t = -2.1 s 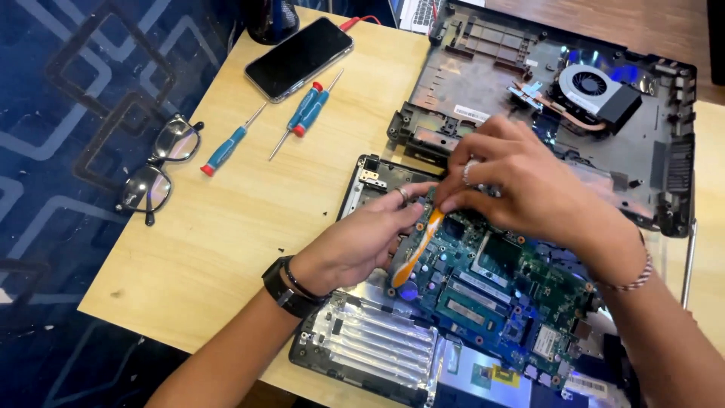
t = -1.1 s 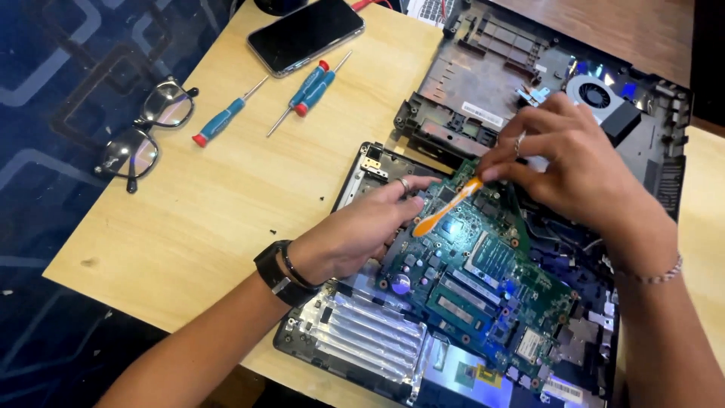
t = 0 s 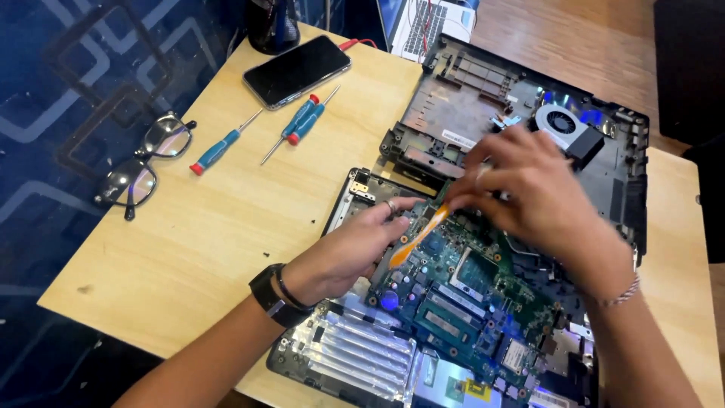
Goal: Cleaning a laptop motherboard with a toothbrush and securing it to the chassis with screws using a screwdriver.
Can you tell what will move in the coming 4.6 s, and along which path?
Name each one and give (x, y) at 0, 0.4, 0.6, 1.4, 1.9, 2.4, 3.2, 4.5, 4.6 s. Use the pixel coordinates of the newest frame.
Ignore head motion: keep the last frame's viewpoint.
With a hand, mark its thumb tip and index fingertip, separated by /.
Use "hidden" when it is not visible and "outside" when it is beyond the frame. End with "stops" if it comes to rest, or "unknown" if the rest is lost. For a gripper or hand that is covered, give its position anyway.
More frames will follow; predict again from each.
orange and white toothbrush: (431, 226) (438, 228) (423, 239) (408, 266) (409, 264) (399, 277) (408, 263) (393, 281) (404, 267)
green laptop motherboard: (470, 286) (466, 289) (465, 288) (474, 306) (471, 305) (473, 318) (462, 295) (450, 298) (457, 291)
left hand: (405, 220)/(421, 205) (403, 222)/(421, 206) (405, 224)/(420, 209) (429, 238)/(443, 212) (420, 240)/(435, 214) (429, 252)/(443, 220) (410, 233)/(424, 209) (403, 229)/(418, 207) (407, 228)/(419, 205)
right hand: (451, 215)/(446, 205) (456, 217)/(452, 211) (440, 227)/(438, 221) (423, 247)/(432, 233) (422, 246)/(426, 231) (416, 256)/(420, 240) (426, 247)/(427, 229) (409, 263)/(412, 244) (418, 258)/(421, 237)

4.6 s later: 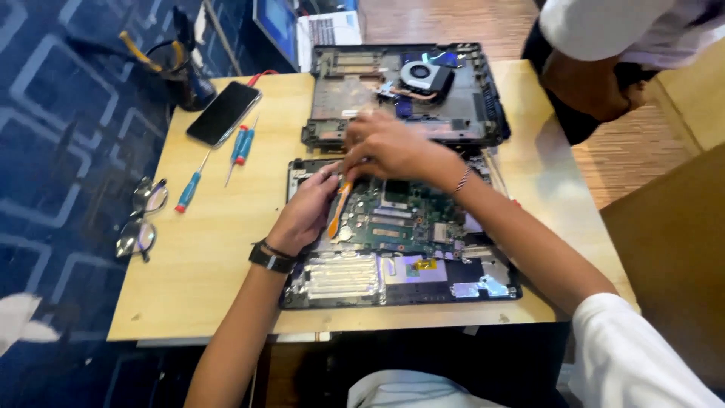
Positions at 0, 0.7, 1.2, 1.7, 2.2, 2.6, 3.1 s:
orange and white toothbrush: (342, 198) (358, 175) (354, 196) (368, 137) (495, 219) (470, 238) (473, 259)
left hand: (339, 177)/(345, 161) (340, 178)/(347, 165) (341, 177)/(349, 164) (340, 176)/(351, 167) (340, 174)/(345, 166) (353, 191)/(340, 169) (355, 191)/(339, 169)
right hand: (347, 187)/(346, 175) (363, 165)/(362, 153) (362, 180)/(359, 172) (383, 117)/(381, 105) (521, 243)/(510, 221) (487, 282)/(480, 244) (486, 296)/(480, 261)

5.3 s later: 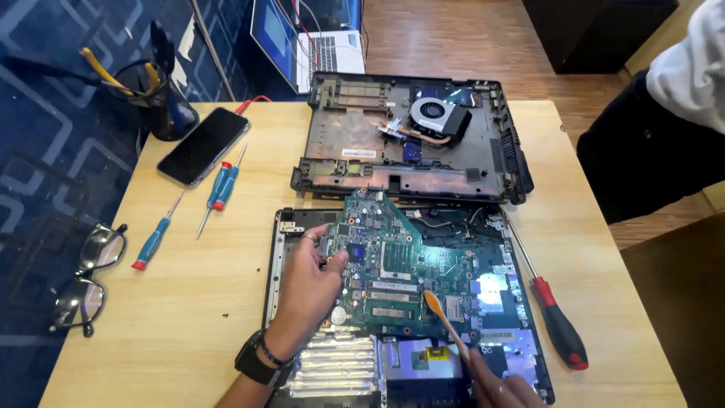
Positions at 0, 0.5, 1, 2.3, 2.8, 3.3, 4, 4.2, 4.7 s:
orange and white toothbrush: (453, 332) (449, 355) hidden (462, 288) (467, 286) (455, 285) (436, 279) (444, 279) (452, 279)
left hand: (346, 257)/(328, 229) (345, 256)/(324, 226) (348, 258)/(327, 228) (389, 344)/(407, 245) (389, 346)/(408, 248) (387, 348)/(406, 248) (389, 353)/(402, 234) stops

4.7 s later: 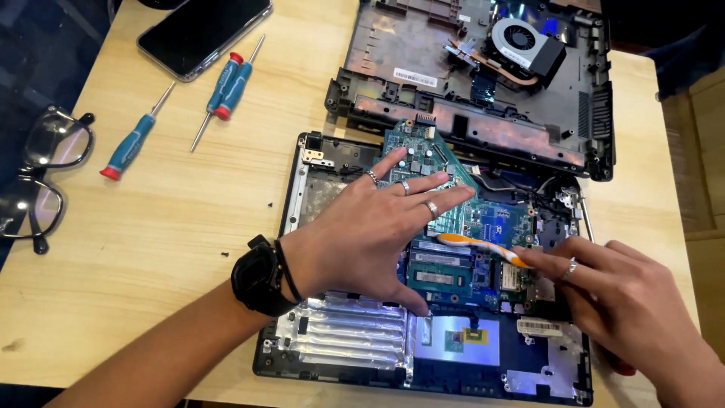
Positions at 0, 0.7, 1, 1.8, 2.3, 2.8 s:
orange and white toothbrush: (504, 253) (472, 245) (512, 249) (522, 252) (571, 246) (555, 243)
left hand: (427, 328)/(473, 190) (431, 326)/(472, 191) (432, 327)/(472, 191) (433, 325)/(471, 189) (433, 322)/(474, 197) (431, 316)/(470, 218)
right hand: (563, 281)/(517, 254) (542, 275)/(489, 246) (580, 276)/(529, 250) (585, 284)/(536, 252) (619, 294)/(594, 258) (588, 292)/(577, 257)

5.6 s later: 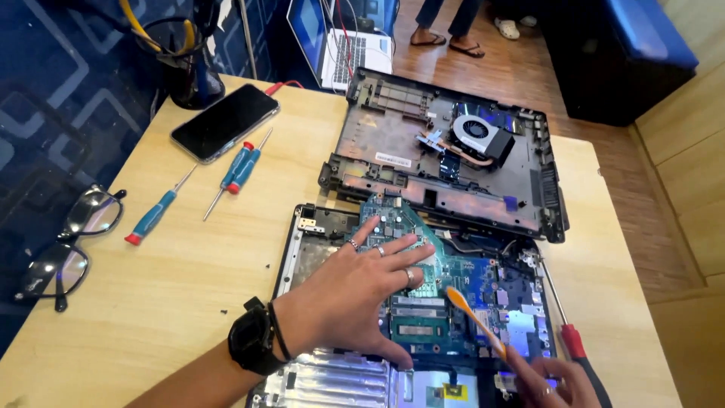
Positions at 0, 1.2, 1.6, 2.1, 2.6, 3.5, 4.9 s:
orange and white toothbrush: (485, 330) (472, 283) (473, 277) (452, 237) (454, 232) (437, 226) (449, 233)
left hand: (409, 369)/(419, 286) (411, 362)/(418, 270) stops
right hand: (534, 373)/(512, 337) (512, 328)/(482, 284) (514, 319)/(488, 283) (501, 279)/(468, 236) (499, 271)/(469, 233) (490, 276)/(452, 231) (496, 267)/(465, 239)

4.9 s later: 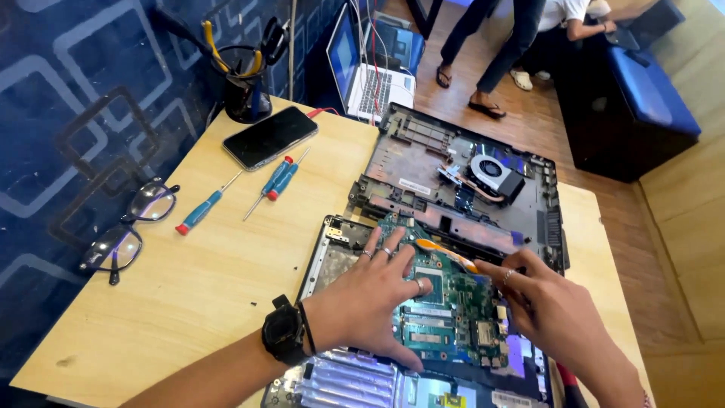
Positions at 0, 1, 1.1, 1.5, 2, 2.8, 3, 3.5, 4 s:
orange and white toothbrush: (462, 261) (510, 329) (494, 337) (444, 328) (435, 344) (639, 401) (628, 395) (613, 398) (620, 402)
left hand: (419, 374)/(430, 289) (432, 358)/(446, 276) (429, 349)/(446, 266) (387, 345)/(421, 247) (382, 343)/(417, 244) (287, 282)/(282, 264) (205, 329)/(207, 324) (284, 317)/(286, 315) (375, 307)/(359, 298)
right hand: (502, 296)/(476, 267) (553, 378)/(528, 337) (543, 389)/(516, 344) (498, 370)/(458, 327) (482, 406)/(450, 343) outside (612, 395)/(609, 388) outside outside

